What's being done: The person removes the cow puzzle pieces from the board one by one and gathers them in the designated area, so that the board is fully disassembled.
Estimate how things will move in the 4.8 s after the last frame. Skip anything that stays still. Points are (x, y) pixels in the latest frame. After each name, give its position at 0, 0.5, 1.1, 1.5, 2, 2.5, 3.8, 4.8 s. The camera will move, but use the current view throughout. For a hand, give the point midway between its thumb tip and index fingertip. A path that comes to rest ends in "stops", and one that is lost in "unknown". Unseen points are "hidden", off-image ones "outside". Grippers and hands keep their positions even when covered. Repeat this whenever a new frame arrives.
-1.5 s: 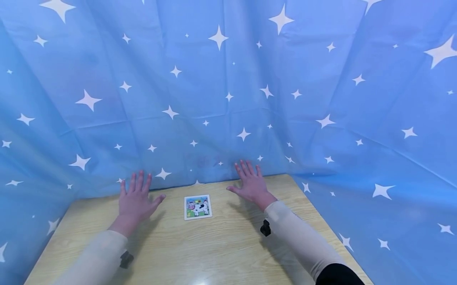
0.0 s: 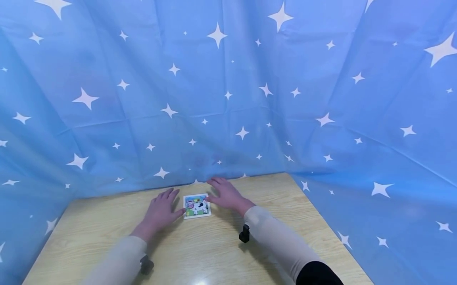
right hand: (212, 190) (205, 194) (196, 199) (193, 201) (192, 202) (193, 203) (193, 199) (197, 197)

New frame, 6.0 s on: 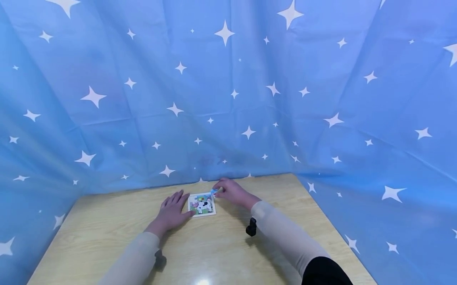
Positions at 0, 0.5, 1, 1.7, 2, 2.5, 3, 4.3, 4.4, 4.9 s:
blue and pink corner puzzle piece: (213, 192) (219, 191) (221, 192) (222, 194) (222, 193) (222, 194) (221, 194) hidden hidden hidden
right hand: (219, 194) (225, 191) (227, 192) (227, 194) (227, 195) (228, 194) (225, 192) (204, 201) stops

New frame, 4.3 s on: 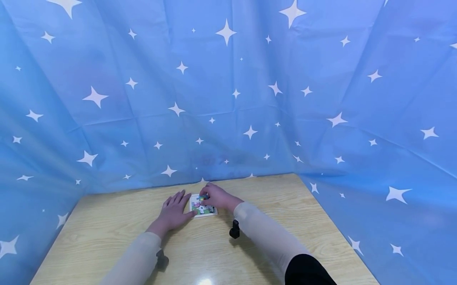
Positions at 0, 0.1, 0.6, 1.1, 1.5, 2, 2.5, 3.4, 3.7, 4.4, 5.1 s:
blue and green edge puzzle piece: (204, 197) (204, 197) (203, 197) (203, 197) (203, 197) (203, 196) (203, 196) (205, 197) (208, 197) (218, 193) (229, 190)
right hand: (205, 201) (205, 201) (205, 200) (205, 199) (205, 199) (206, 198) (206, 198) (208, 199) (209, 199) (220, 196) (231, 192)

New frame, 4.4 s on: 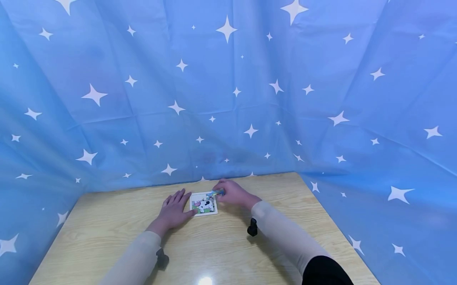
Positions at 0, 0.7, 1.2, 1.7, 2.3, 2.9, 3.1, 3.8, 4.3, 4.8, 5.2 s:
blue and green edge puzzle piece: (218, 192) (229, 189) (232, 188) (233, 189) stops
right hand: (220, 195) (231, 191) (237, 190) (238, 191) (239, 193) (239, 193) (239, 192) (220, 194) (211, 199) stops

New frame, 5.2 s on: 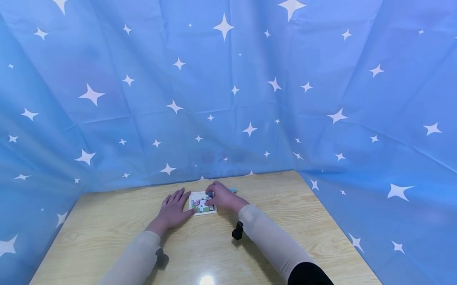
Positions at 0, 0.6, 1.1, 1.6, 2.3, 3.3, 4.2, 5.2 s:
blue corner puzzle piece with dark spot: (210, 195) (210, 195) (210, 195) (210, 195) (210, 194) (211, 194) (221, 191) (239, 188)
right hand: (210, 199) (211, 199) (211, 200) (211, 200) (211, 198) (214, 195) (224, 192) (242, 189)

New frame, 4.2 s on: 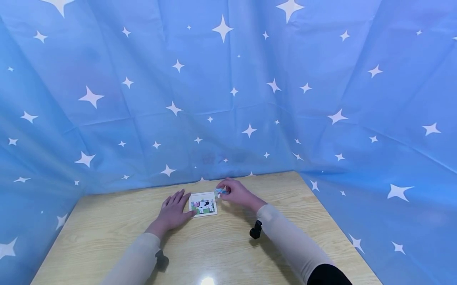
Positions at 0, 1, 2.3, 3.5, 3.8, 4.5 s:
blue corner puzzle piece with dark spot: (221, 192) (239, 189) (242, 191) stops
right hand: (224, 193) (242, 190) (249, 191) (248, 192) (246, 191) (223, 194)

